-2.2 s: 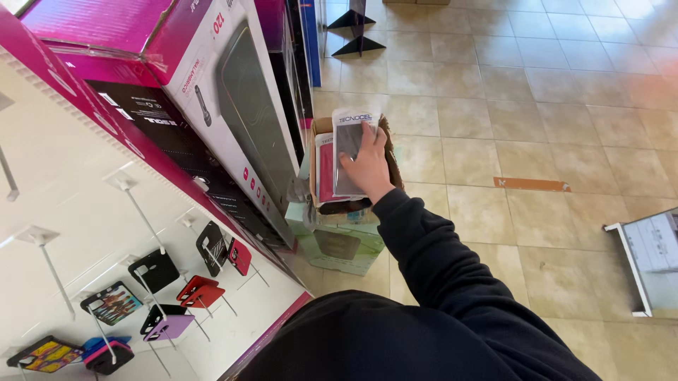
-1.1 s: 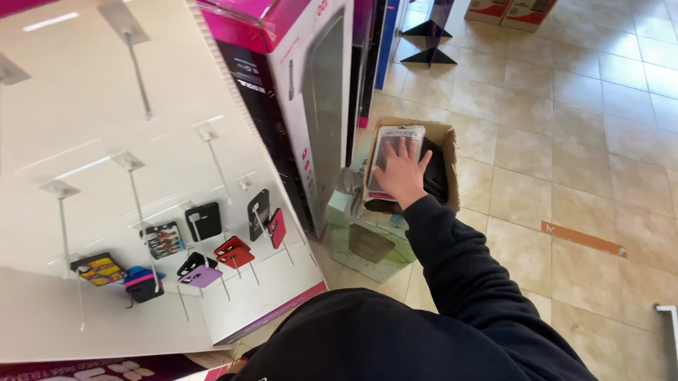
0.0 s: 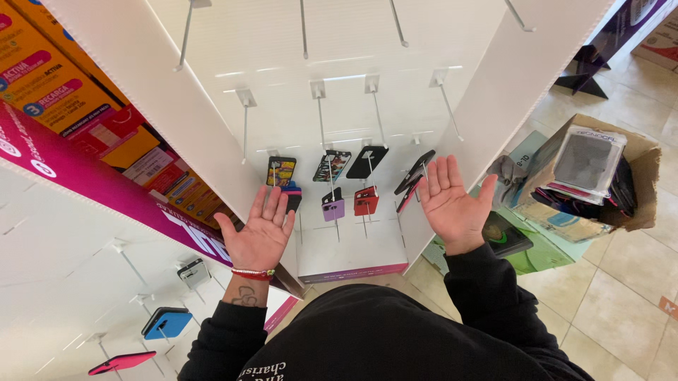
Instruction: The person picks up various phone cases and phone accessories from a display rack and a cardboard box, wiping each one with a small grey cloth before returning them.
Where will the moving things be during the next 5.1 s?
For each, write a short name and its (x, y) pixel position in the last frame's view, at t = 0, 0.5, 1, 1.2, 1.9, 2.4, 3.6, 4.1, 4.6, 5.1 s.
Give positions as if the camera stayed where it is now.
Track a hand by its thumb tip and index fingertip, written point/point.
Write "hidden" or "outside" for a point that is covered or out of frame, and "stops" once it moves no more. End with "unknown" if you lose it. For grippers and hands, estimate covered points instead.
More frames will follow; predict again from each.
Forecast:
left hand: (216, 214)/(266, 190) (215, 216)/(262, 185) (223, 218)/(269, 184) (227, 222)/(272, 187) (239, 228)/(281, 191) (244, 226)/(285, 191) (238, 220)/(278, 187) (236, 219)/(275, 186) (237, 218)/(276, 185) (242, 215)/(279, 185)
right hand: (490, 175)/(453, 163) (485, 186)/(437, 165) (466, 169)/(427, 154) (445, 167)/(423, 149) (445, 162)/(422, 148) (449, 162)/(426, 148) (441, 157)/(420, 144) (439, 156)/(417, 144) stops

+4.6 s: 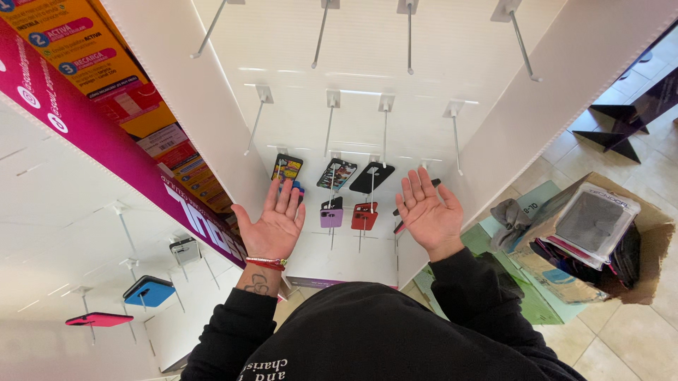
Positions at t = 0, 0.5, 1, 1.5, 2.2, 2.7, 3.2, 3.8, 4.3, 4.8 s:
left hand: (231, 206)/(276, 182) (237, 204)/(279, 183) (259, 191)/(294, 177) (363, 227)/(373, 228) (399, 275)/(397, 283) (401, 281)/(386, 282) (401, 304)/(379, 290) (398, 272)/(376, 268) (354, 188)/(361, 191) (339, 166)/(346, 170)
right hand: (440, 188)/(422, 172) (436, 187)/(417, 171) (420, 187)/(402, 172) (412, 181)/(400, 172) (386, 198)/(384, 199) (406, 183)/(401, 182) (381, 195)/(377, 194) (345, 232)/(345, 232) (281, 267)/(291, 264) (281, 279)/(293, 288)

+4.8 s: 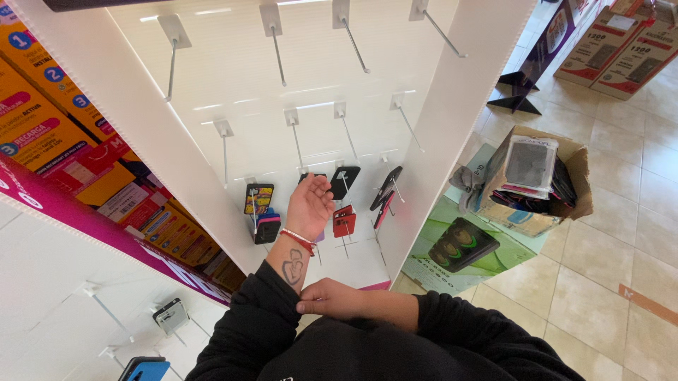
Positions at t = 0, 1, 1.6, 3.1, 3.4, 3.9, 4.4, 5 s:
left hand: (317, 183)/(325, 185) (289, 171)/(306, 186) (248, 171)/(268, 178) (342, 206)/(330, 214) (307, 228)/(311, 225) (325, 231)/(332, 232) (440, 220)/(444, 217) (456, 217)/(459, 186)
right hand: (298, 308)/(311, 313) (320, 304)/(292, 280) (309, 304)/(295, 288) (320, 290)/(298, 291) (354, 242)/(339, 237) (425, 237)/(417, 237) (501, 243)/(496, 238) (530, 193)/(553, 174)

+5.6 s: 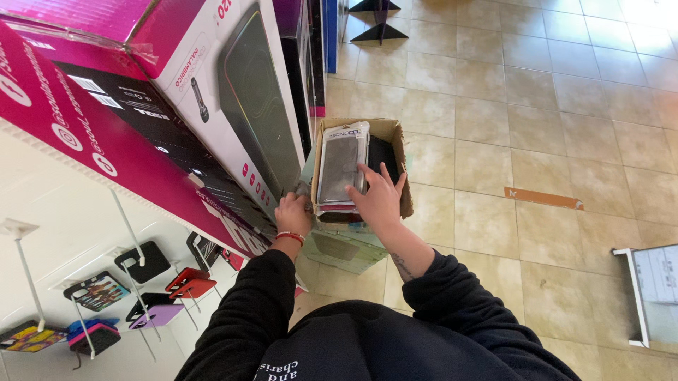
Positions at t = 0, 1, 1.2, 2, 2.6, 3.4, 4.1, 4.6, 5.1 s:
grey phone case in Tecnocel package: (342, 164) (322, 148) (337, 190) (305, 242) (203, 330) outside outside (38, 358) (40, 320)
small grey cloth: (302, 193) (328, 177) (324, 161) (234, 261) outside outside outside outside outside
left hand: (305, 208)/(308, 204) (332, 177)/(320, 164) (347, 173)/(348, 151) (270, 239)/(214, 219) (179, 364)/(155, 339) outside outside outside outside
right hand: (350, 190)/(359, 170) (358, 186)/(375, 152) (359, 212)/(364, 172) (316, 262)/(322, 239) (225, 334)/(230, 322) outside/(118, 365) (87, 380)/(89, 359) (84, 331)/(91, 321) (100, 304)/(113, 276)

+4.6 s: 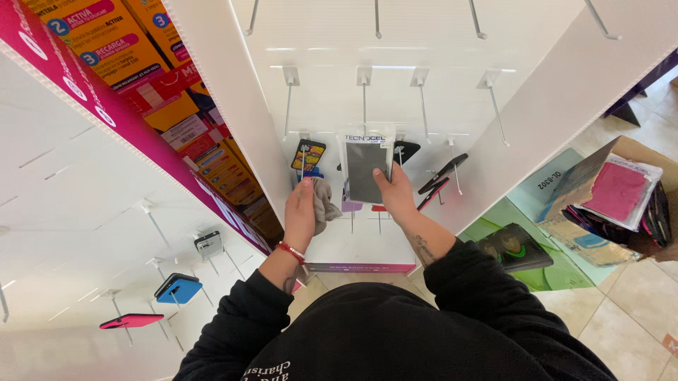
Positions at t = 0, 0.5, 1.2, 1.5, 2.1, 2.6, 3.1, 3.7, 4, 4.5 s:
grey phone case in Tecnocel package: (367, 165) (364, 145) stops
pink phone case in Tecnocel package: (619, 192) (619, 192) (619, 192) (619, 192) (619, 192) (605, 183) (636, 197) (647, 194) (651, 188) (530, 197)
small grey cloth: (323, 203) (319, 212) (480, 220) (533, 226) (577, 204) (586, 201) (676, 176) (641, 157) (615, 186) (506, 174)
left hand: (314, 185)/(318, 187) (316, 190)/(319, 186) (496, 212)/(495, 201) (550, 234)/(559, 221) (578, 212)/(590, 197) (588, 208)/(597, 196) outside (654, 172)/(656, 136) (630, 186)/(620, 153) (513, 189)/(510, 159)
right hand: (376, 170)/(376, 168) (379, 162)/(389, 152) (471, 237)/(471, 235) (540, 245)/(536, 241) (593, 231)/(606, 228) (589, 214)/(581, 217) (627, 240)/(629, 222) (629, 245)/(624, 224) (623, 240)/(618, 222) (520, 215)/(521, 208)

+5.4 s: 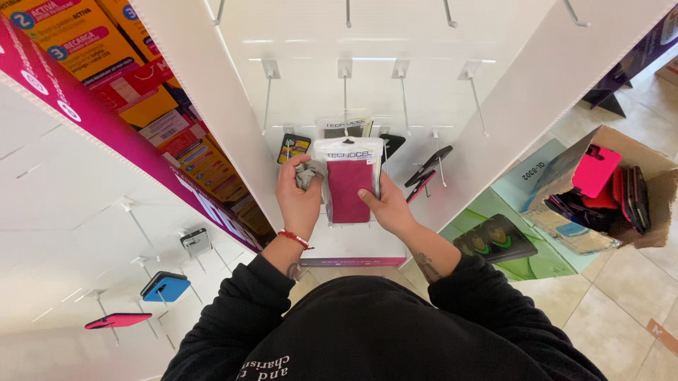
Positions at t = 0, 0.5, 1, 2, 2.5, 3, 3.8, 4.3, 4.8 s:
pink phone case in Tecnocel package: (350, 183) (350, 152) (346, 147) stops
small grey cloth: (309, 174) (313, 178) (340, 180) (563, 214) (587, 216) (661, 195) (647, 183) (488, 160) (359, 158)
gold phone case with black inside: (638, 197) (638, 197) (638, 197) (638, 197) (634, 196) (651, 202) (614, 209) (502, 178) (365, 195)
left hand: (318, 178)/(311, 161) (317, 181)/(310, 163) (345, 187)/(343, 166) (559, 221)/(577, 199) (585, 220)/(598, 199) (640, 201)/(661, 177) (651, 212)/outside (499, 167)/(483, 143) (379, 168)/(369, 144)
right hand: (361, 191)/(363, 184) (358, 162)/(369, 155) (382, 184)/(398, 163) (609, 227)/(609, 217) (614, 215)/(625, 212) outside (657, 208)/(638, 203) (498, 189)/(497, 170) (365, 196)/(363, 185)

